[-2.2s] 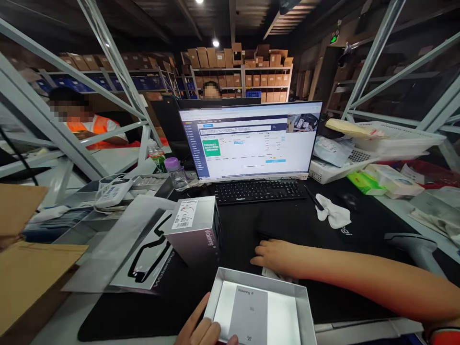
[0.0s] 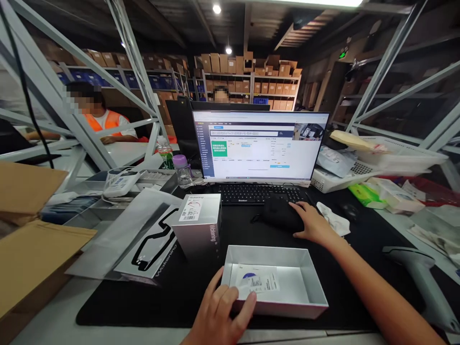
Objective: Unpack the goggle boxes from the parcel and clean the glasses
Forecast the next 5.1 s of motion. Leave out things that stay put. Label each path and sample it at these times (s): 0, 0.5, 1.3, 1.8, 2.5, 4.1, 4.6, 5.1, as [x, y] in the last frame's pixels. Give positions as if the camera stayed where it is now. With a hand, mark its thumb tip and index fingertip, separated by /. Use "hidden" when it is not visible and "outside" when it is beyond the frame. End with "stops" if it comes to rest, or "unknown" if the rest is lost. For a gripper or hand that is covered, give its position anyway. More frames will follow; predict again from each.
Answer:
open silver box tray: [275, 281] [276, 228] [267, 208] stops
black glasses case: [282, 215] [326, 189] [277, 221] [264, 223] [275, 223] [267, 289] [280, 285] [293, 257]
grey drawstring pouch: hidden hidden hidden hidden hidden [261, 268] [307, 212] [316, 227]
left hand: [242, 301]/[248, 297] [261, 246]/[270, 230] [291, 262]/[269, 222] [249, 217]/[264, 217] [274, 232]/[255, 207] [267, 306]/[276, 292] [281, 294]/[284, 296] [297, 264]/[289, 274]
right hand: [298, 233]/[292, 202] [320, 202]/[339, 182] [293, 251]/[287, 238] [296, 247]/[288, 243] [300, 241]/[297, 241] [287, 282]/[281, 280] [329, 207]/[317, 214] [335, 219]/[324, 221]

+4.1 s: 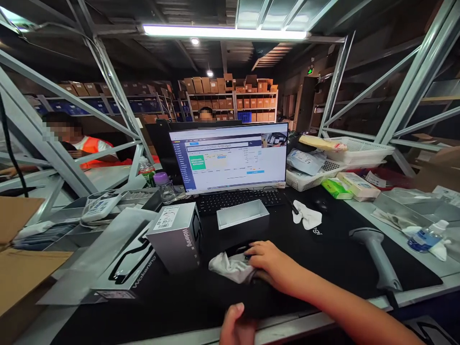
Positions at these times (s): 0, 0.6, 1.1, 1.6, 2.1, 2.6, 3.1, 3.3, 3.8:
black glasses case: [236, 283] [246, 279] [261, 252] stops
grey drawstring pouch: [232, 266] [270, 210] [283, 223] [262, 240] [234, 235] [238, 240] [240, 236] [229, 255] [223, 241]
red sports sunglasses: hidden hidden hidden hidden [249, 221] [254, 226] [278, 198] [283, 192] [278, 226]
white protective sleeve strip: hidden hidden hidden hidden hidden hidden [267, 210] [271, 202] [281, 247]
left hand: [240, 302]/[249, 288] [252, 288]/[255, 290] [268, 259]/[261, 270] unknown
right hand: [256, 276]/[250, 275] [283, 202]/[280, 211] [294, 213]/[290, 217] [273, 230]/[271, 241] [260, 210]/[254, 209] [254, 226]/[253, 231] [287, 187]/[286, 189] [288, 181]/[290, 181] [255, 208]/[245, 225]

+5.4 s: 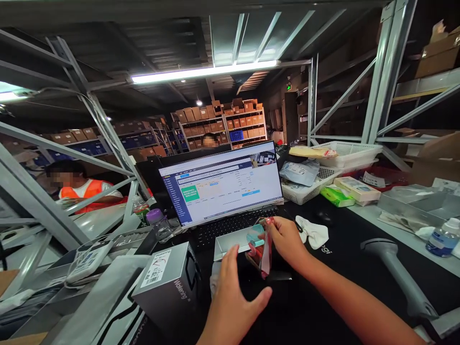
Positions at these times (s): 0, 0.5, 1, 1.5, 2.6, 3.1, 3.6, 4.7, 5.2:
red sports sunglasses: hidden [245, 237] [208, 216] [212, 223] [239, 224] [240, 249] [225, 236] [217, 236] [216, 236]
white protective sleeve strip: hidden [303, 251] [260, 259] [272, 274] [286, 275] stops
white cleaning cloth: [312, 232] [312, 232] [312, 232] [312, 232] [312, 232] [312, 232] [308, 230] [282, 224] [227, 244]
left hand: [256, 282]/[237, 248] [241, 247]/[239, 247] [201, 238]/[202, 237] [206, 239]/[208, 241] [237, 262]/[236, 245] [229, 253]/[226, 232] [215, 244]/[210, 236] [211, 244]/[208, 233] [211, 246]/[204, 233]

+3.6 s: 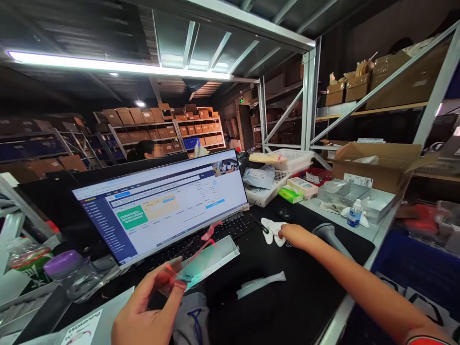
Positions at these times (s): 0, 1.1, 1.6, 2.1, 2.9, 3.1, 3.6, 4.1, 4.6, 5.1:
red sports sunglasses: [190, 264] [180, 267] [179, 267] [193, 262] [206, 261] [204, 255] [201, 269] [200, 299] [204, 303] [210, 301]
white cleaning cloth: [274, 231] [250, 233] [187, 279] [219, 271] [224, 269] [205, 291] [245, 221] [233, 285] [238, 288] [242, 286]
left hand: [179, 278]/[170, 269] [173, 281]/[167, 266] [173, 284]/[161, 268] [202, 287]/[193, 262] [197, 282]/[192, 257] [194, 284]/[188, 257] [183, 286]/[192, 256] [180, 299]/[194, 275] [183, 299]/[196, 280] [189, 295]/[201, 280]
right hand: [276, 236]/[278, 234] [249, 215]/[247, 217] [184, 306]/[175, 297] [209, 251]/[224, 250] [214, 249]/[231, 256] [199, 279]/[223, 274] [244, 218]/[251, 210] [227, 283]/[231, 285] [241, 285]/[244, 284] [241, 282]/[243, 276]

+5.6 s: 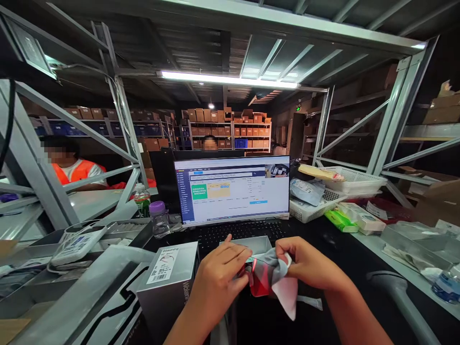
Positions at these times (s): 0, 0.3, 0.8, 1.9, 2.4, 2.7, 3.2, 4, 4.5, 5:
red sports sunglasses: [257, 275] [262, 279] [250, 272] [243, 237] [250, 236] [259, 240] [258, 237] [266, 260] [256, 245] [261, 234]
white cleaning cloth: [279, 278] [296, 239] [252, 292] [251, 265] [258, 267] [269, 275] [266, 268] [291, 260] [254, 273] [270, 262]
left hand: [240, 262]/[254, 254] [236, 262]/[254, 252] [235, 260]/[252, 253] [250, 275]/[239, 242] [248, 280]/[249, 244] [244, 288]/[259, 248] [246, 279]/[257, 247] [238, 284]/[266, 261] [242, 263]/[250, 255] [249, 266]/[256, 258]
right hand: [277, 271]/[285, 265] [301, 221]/[307, 229] [263, 269]/[264, 273] [258, 267]/[273, 276] [263, 269]/[281, 288] [266, 258]/[290, 273] [267, 257]/[284, 271] [284, 228]/[298, 236] [255, 273]/[270, 283] [273, 242]/[286, 252]

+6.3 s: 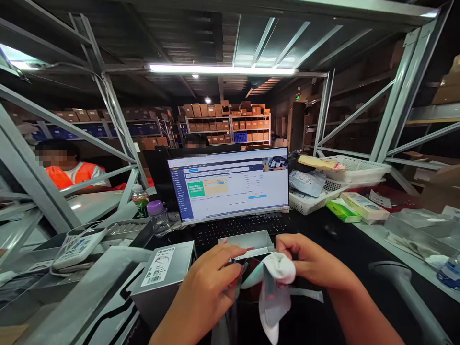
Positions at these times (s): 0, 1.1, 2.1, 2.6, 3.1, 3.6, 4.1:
red sports sunglasses: [252, 277] [260, 288] [263, 285] [263, 283] [266, 270] [263, 265] [258, 275]
white cleaning cloth: [275, 289] [285, 298] [283, 294] [279, 300] [288, 266] [291, 240] [274, 275]
left hand: [231, 270]/[244, 277] [242, 280]/[250, 289] [255, 284]/[254, 291] [253, 278]/[257, 286] [265, 280]/[256, 279] [257, 273]/[247, 277] [259, 278]/[257, 280]
right hand: [272, 267]/[292, 263] [286, 280]/[300, 276] [283, 286]/[295, 273] [285, 290]/[295, 275] [290, 258]/[304, 247] [291, 235]/[309, 233] [275, 277]/[289, 269]

